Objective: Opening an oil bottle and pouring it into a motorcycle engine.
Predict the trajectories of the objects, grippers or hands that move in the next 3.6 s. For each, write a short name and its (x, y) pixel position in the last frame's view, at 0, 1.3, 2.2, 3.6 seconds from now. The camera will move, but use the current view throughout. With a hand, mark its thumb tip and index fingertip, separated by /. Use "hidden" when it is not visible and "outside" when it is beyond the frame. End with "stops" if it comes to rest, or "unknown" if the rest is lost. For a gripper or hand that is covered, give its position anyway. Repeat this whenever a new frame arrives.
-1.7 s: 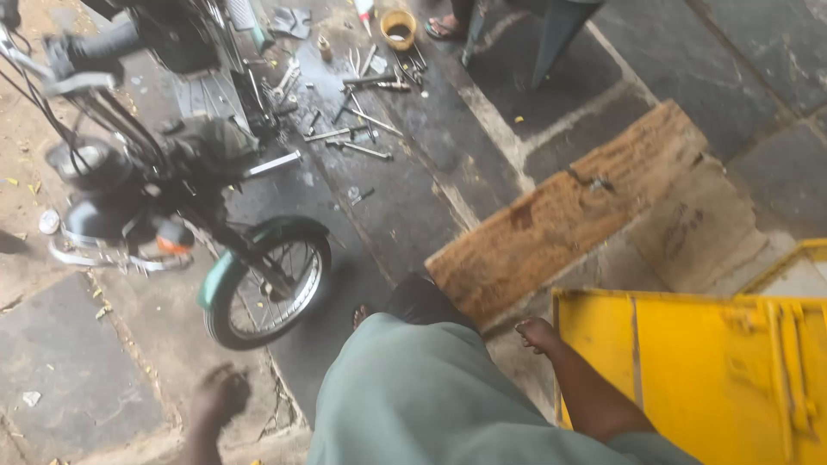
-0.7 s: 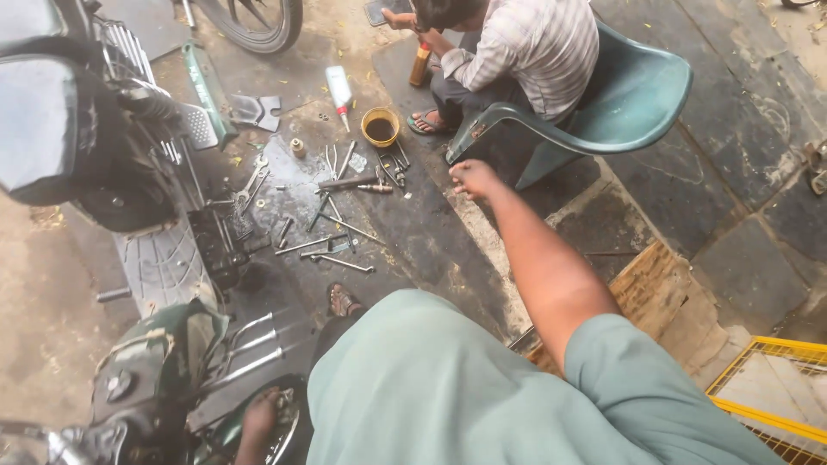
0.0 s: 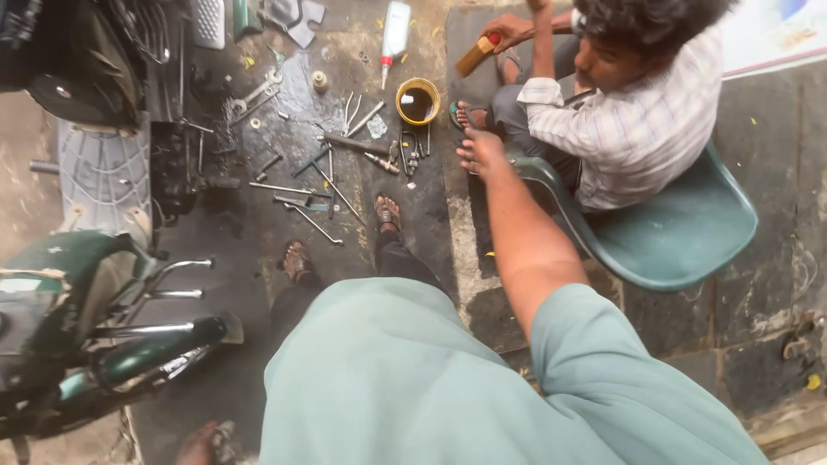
amber oil bottle with red neck: (476, 54) (310, 326) (342, 343) hidden
small red bottle cap: (494, 39) (285, 323) (335, 334) hidden
small black-handled screwdriver: (293, 270) (293, 270) (324, 254) (457, 158)
dirty crumpled rag: (225, 442) (296, 352) hidden hidden
left hand: (205, 405)/(217, 404) (304, 336)/(303, 321) (341, 359)/(345, 336) unknown
right hand: (467, 130)/(467, 130) (327, 301)/(324, 297) (330, 259)/(335, 255) (455, 167)/(461, 168)

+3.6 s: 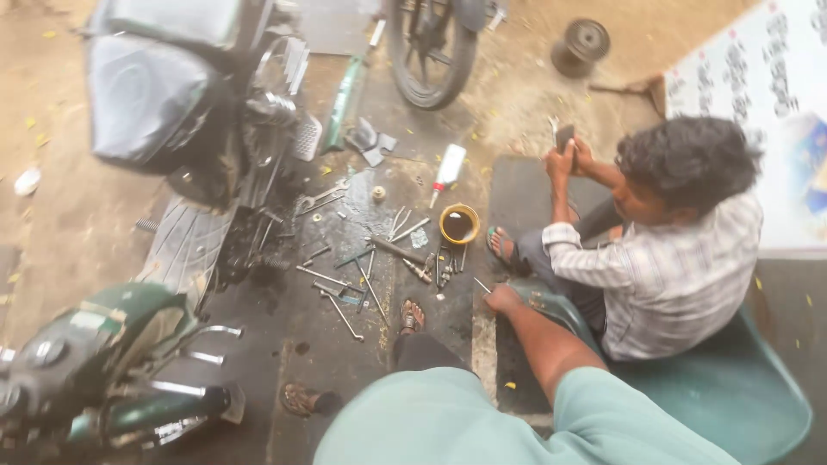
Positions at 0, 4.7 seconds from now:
metal pliers: (398, 222) (498, 40)
right hand: (481, 295)/(487, 296) (512, 90)/(519, 77)

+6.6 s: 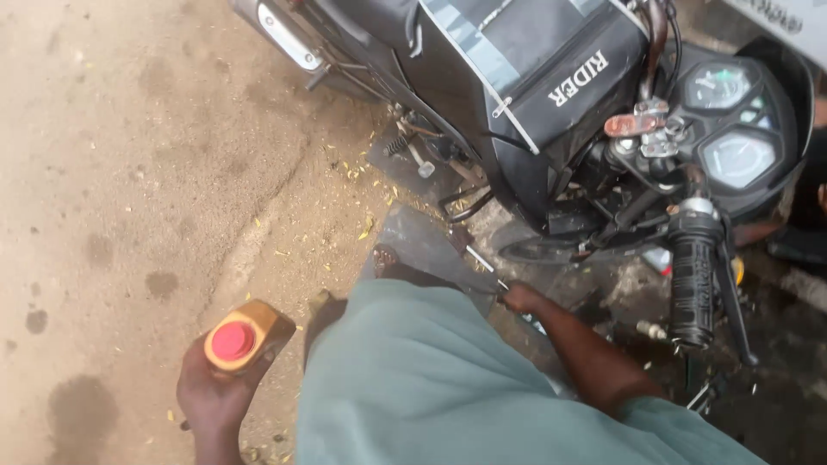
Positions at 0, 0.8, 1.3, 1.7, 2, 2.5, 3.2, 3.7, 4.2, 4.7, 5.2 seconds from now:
amber oil bottle with red neck: (251, 338) (335, 138) (336, 139) (321, 139) (324, 139) (327, 133) (344, 128) stops
small red bottle cap: (230, 341) (333, 135) (344, 127) (326, 120) (329, 121) (332, 113) (350, 114) (353, 106) stops
small black-handled screwdriver: hidden (416, 309) (420, 302) (427, 278) (381, 166) (353, 127) (363, 129) (374, 124) (351, 118) stops
metal pliers: hidden (414, 287) (421, 285) (414, 265) (410, 260) (404, 250) (393, 233) stops
left hand: (270, 346)/(226, 329) (324, 146)/(333, 123) (329, 149)/(341, 123) (319, 146)/(327, 108) (315, 142)/(330, 111) (325, 142)/(332, 106) (349, 143)/(343, 102) (343, 134)/(343, 102) stops
right hand: (493, 290)/(500, 290) (410, 299)/(407, 302) (417, 292)/(417, 294) (423, 274)/(428, 272) (374, 177)/(380, 165) (344, 128)/(352, 116) (355, 129)/(360, 120) (361, 123)/(371, 116) (347, 125)/(353, 114) stops

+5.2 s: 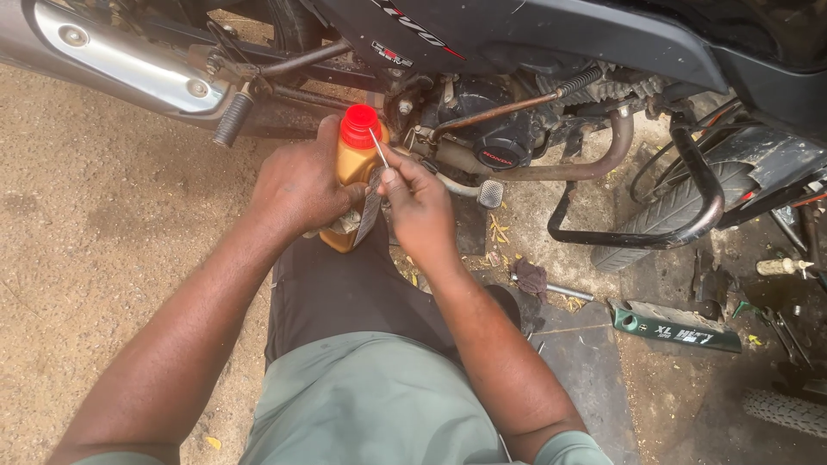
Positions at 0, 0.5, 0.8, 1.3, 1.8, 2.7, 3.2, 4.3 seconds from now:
small red bottle cap: (360, 118) (366, 117) (360, 118) (355, 129) (376, 124) (379, 119) (364, 116) (361, 127)
small black-handled screwdriver: (381, 152) (381, 149) (375, 147) (379, 165) (390, 156) (394, 145) (383, 144) (453, 124)
dirty crumpled rag: (339, 225) (339, 222) (331, 226) (344, 237) (366, 236) (347, 216) (335, 217) (311, 221)
left hand: (360, 195)/(335, 126) (358, 195)/(337, 127) (352, 200)/(330, 125) (358, 206)/(326, 134) (385, 191)/(345, 112) (391, 181)/(373, 119) (376, 186)/(349, 122) (363, 201)/(340, 131)
right hand: (386, 173)/(380, 146) (377, 172)/(383, 141) (373, 172)/(376, 142) (381, 182)/(381, 159) (389, 174)/(393, 144) (395, 157)/(396, 137) (381, 155)/(380, 143) (432, 119)/(429, 136)

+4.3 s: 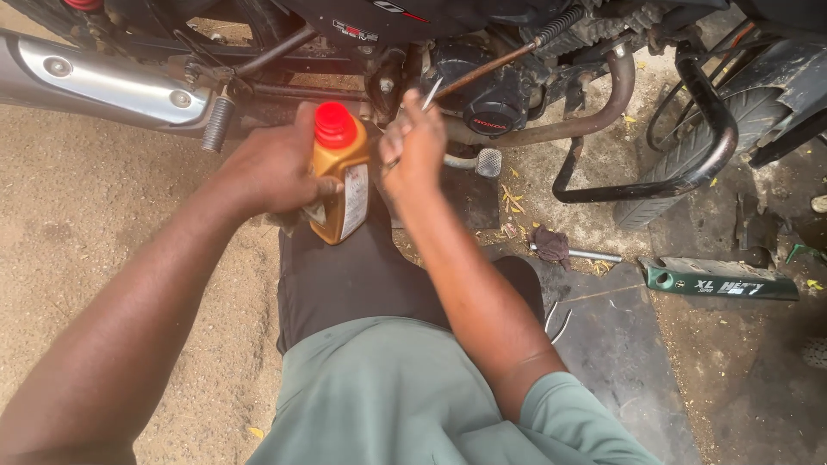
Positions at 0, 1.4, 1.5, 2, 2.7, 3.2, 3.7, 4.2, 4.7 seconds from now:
amber oil bottle with red neck: (339, 176) (361, 181) (360, 181) (358, 183) (354, 192) (354, 191) (363, 192) (343, 183) (338, 184)
small red bottle cap: (332, 116) (369, 138) (367, 135) (363, 139) (357, 156) (355, 148) (371, 154) (340, 126) (329, 126)
small black-handled screwdriver: (429, 98) (424, 149) (425, 141) (423, 136) (414, 159) (415, 140) (429, 139) (392, 163) (364, 157)
dirty crumpled rag: (297, 217) (342, 237) (338, 233) (327, 230) (329, 240) (331, 237) (332, 236) (310, 219) (297, 216)
left hand: (345, 190)/(313, 123) (359, 204)/(333, 141) (355, 204)/(332, 137) (370, 210)/(345, 127) (349, 223)/(347, 127) (377, 206)/(339, 152) (379, 218)/(352, 147) (353, 201)/(331, 129) (336, 205)/(327, 126)
right hand: (406, 96)/(407, 114) (394, 146)/(393, 143) (391, 144)/(391, 140) (390, 138)/(387, 141) (381, 164)/(375, 155) (379, 141)/(379, 141) (393, 140)/(393, 141) (399, 177)/(391, 155) (374, 178)/(366, 151)

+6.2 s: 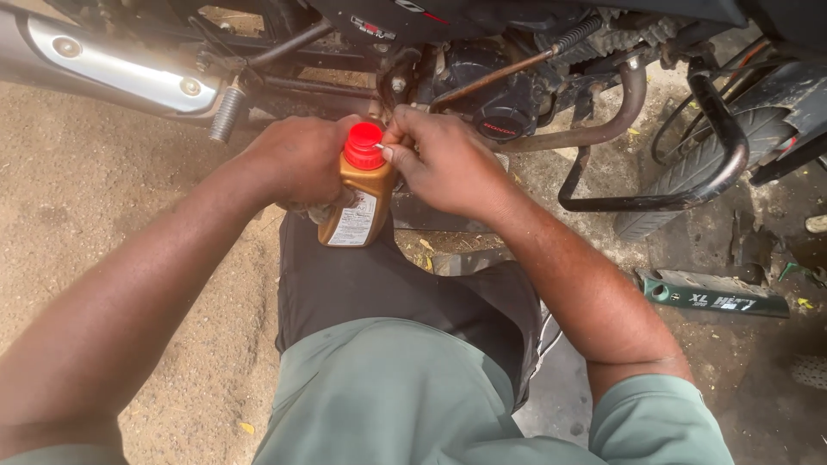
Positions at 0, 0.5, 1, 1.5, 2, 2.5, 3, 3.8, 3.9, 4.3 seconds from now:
amber oil bottle with red neck: (359, 189) (381, 209) (371, 198) (365, 192) (369, 190) (363, 190) (353, 195) (364, 191) (355, 184) (336, 180)
small red bottle cap: (366, 136) (420, 166) (391, 152) (446, 130) (426, 187) (407, 242) stops
small black-handled screwdriver: (385, 149) (408, 153) (404, 145) (469, 137) (410, 142) (371, 133) (351, 148) (366, 131) (417, 117) (383, 168)
dirty crumpled rag: (323, 209) (328, 221) (332, 233) (331, 230) (329, 233) (329, 233) (319, 233) (320, 222) (313, 220) (291, 215)
left hand: (348, 202)/(351, 138) (378, 216)/(393, 162) (364, 217)/(365, 154) (355, 218)/(354, 154) (366, 219)/(356, 159) (361, 216)/(357, 149) (351, 230)/(363, 151) (348, 220)/(367, 146) (342, 215)/(360, 137) (322, 206)/(331, 126)
right hand: (390, 150)/(397, 143) (452, 171)/(423, 154) (387, 162)/(393, 138) (454, 125)/(439, 143) (377, 181)/(397, 125) (349, 177)/(392, 140) (346, 174)/(373, 145) (365, 163)/(390, 124) (396, 157)/(414, 115) (403, 192)/(390, 161)

